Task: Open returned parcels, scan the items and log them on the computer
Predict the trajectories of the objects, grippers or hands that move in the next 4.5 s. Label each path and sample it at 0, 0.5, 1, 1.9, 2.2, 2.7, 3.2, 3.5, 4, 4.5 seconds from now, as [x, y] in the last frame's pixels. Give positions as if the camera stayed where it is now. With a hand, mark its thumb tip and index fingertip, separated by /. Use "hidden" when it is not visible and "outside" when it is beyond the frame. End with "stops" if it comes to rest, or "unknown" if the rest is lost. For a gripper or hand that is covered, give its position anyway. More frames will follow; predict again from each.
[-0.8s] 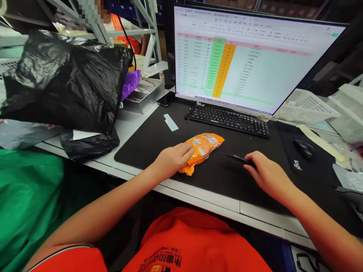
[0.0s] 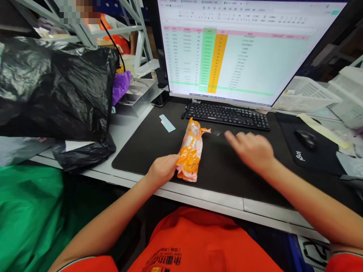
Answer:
orange plastic mailer bag: [191, 150] [201, 154] [206, 150] [199, 162] [198, 159] [198, 165] [207, 176] [211, 174] [200, 175] [196, 171]
slim black utility knife: [223, 135] [247, 147] [261, 157] stops
left hand: [175, 163]/[183, 158] [196, 169]/[198, 161] [206, 167]/[206, 162] [178, 172]/[185, 166] [193, 169]/[193, 165] [187, 177]/[186, 181] [185, 182]/[181, 189] [180, 171]/[175, 186] [186, 211]/[203, 185] [194, 182]/[198, 175]
right hand: [241, 141]/[231, 134] [253, 153]/[250, 145] [207, 171]/[222, 177] [222, 176]/[229, 183] [200, 179]/[210, 173] [204, 177]/[214, 180] [223, 183]/[231, 191] [227, 176]/[234, 186] [213, 164]/[216, 178] [206, 172]/[209, 178]

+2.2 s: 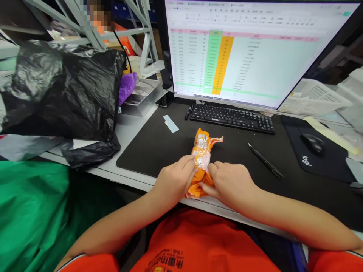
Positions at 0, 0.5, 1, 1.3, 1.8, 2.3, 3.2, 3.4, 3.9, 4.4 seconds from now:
orange plastic mailer bag: [201, 160] [202, 167] [210, 178] [214, 176] [204, 177] [199, 172] [182, 161] [172, 163] [164, 161] [160, 160]
slim black utility knife: [265, 161] [265, 161] [265, 161] [265, 161] [265, 161] [265, 161] [259, 155] [255, 156] [263, 155] [262, 156]
left hand: [197, 170]/[197, 167] [191, 178]/[189, 182] [188, 183]/[184, 190] [184, 172]/[179, 186] [189, 213]/[207, 187] [197, 183]/[202, 177] [161, 184]/[172, 180] [156, 179]/[165, 175] [157, 161]/[152, 158] [150, 161]/[149, 165]
right hand: [203, 181]/[214, 175] [207, 179]/[217, 182] [227, 186]/[235, 194] [231, 179]/[238, 189] [217, 166]/[219, 180] [210, 174]/[212, 180] [259, 161]/[257, 159] [258, 161]/[255, 161] [262, 159]/[262, 157] [261, 159]/[260, 155]

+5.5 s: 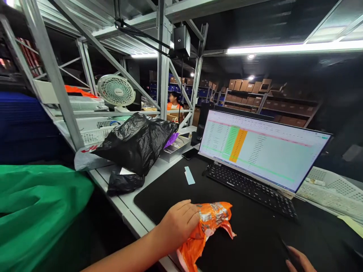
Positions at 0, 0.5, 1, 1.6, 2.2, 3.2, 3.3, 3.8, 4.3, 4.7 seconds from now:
orange plastic mailer bag: [205, 225] [204, 227] [206, 230] [209, 224] [209, 220] [210, 221] [208, 221] [211, 217] [195, 219] [195, 220]
slim black utility knife: hidden hidden [297, 259] [218, 242] [240, 218] [265, 217] [257, 212] [305, 246] stops
left hand: [196, 219]/[201, 220] [205, 230]/[206, 218] [202, 223]/[198, 218] [202, 224]/[203, 215] [200, 225]/[202, 216] [197, 223]/[202, 220] [195, 219]/[199, 216] [199, 212]/[201, 209] [174, 196]/[173, 201] [170, 194]/[169, 199]

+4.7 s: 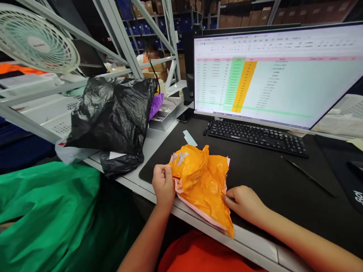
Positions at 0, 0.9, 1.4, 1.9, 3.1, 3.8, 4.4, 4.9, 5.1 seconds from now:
orange plastic mailer bag: [201, 181] [207, 176] [217, 180] [218, 180] [216, 165] [218, 178] [234, 175] [230, 177] [230, 174]
left hand: [169, 166]/[169, 170] [160, 152]/[163, 156] [176, 157]/[173, 155] [191, 191]/[196, 176] [185, 147]/[181, 144] [180, 166]/[176, 155] [177, 163]/[178, 158] [169, 156]/[173, 151] [184, 170]/[176, 154]
right hand: [225, 196]/[234, 207] [255, 175]/[247, 176] [286, 167]/[276, 166] [231, 202]/[220, 196] [246, 164]/[247, 159] [270, 185]/[261, 170] [314, 163]/[302, 158] [300, 177]/[306, 191] [297, 167]/[301, 178]

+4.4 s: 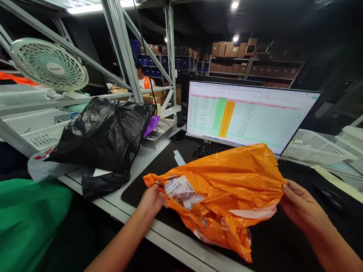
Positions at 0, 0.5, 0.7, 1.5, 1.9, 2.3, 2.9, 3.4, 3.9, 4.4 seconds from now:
orange plastic mailer bag: [220, 195] [216, 196] [216, 194] [220, 195] [214, 203] [215, 204] [215, 203] [217, 203] [216, 203] [217, 211]
left hand: [167, 182]/[168, 178] [160, 174]/[164, 169] [173, 189]/[166, 173] [198, 223]/[197, 213] [195, 230]/[197, 234] [189, 234]/[192, 238] [194, 238]/[190, 245] [194, 243]/[185, 251] [195, 242]/[185, 250] [189, 232]/[183, 232]
right hand: [281, 183]/[273, 179] [272, 195]/[279, 209] [270, 187]/[275, 197] [264, 202]/[256, 185] [219, 215]/[213, 208] [213, 228]/[204, 220] [196, 230]/[195, 232] [195, 233]/[197, 229] [202, 232]/[206, 218] [228, 189]/[231, 194]

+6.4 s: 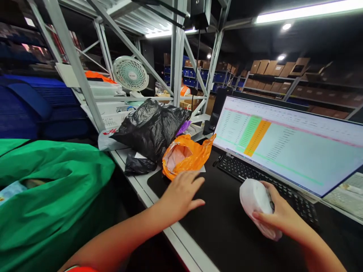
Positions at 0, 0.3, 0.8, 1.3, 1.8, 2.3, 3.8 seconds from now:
white pouch with round product: [260, 207] [234, 210] [240, 214] [245, 212] [250, 216] [251, 219] [260, 235]
left hand: [198, 200]/[202, 179] [219, 226]/[232, 186] [227, 223]/[244, 204] [239, 195]/[233, 201] [235, 200]/[234, 193] [238, 199]/[232, 202] [252, 219]/[267, 222]
right hand: [254, 212]/[257, 183] [239, 220]/[233, 191] [250, 238]/[244, 214] [270, 216]/[267, 210] [273, 221]/[270, 210] [277, 215]/[281, 215] [278, 223]/[274, 214]

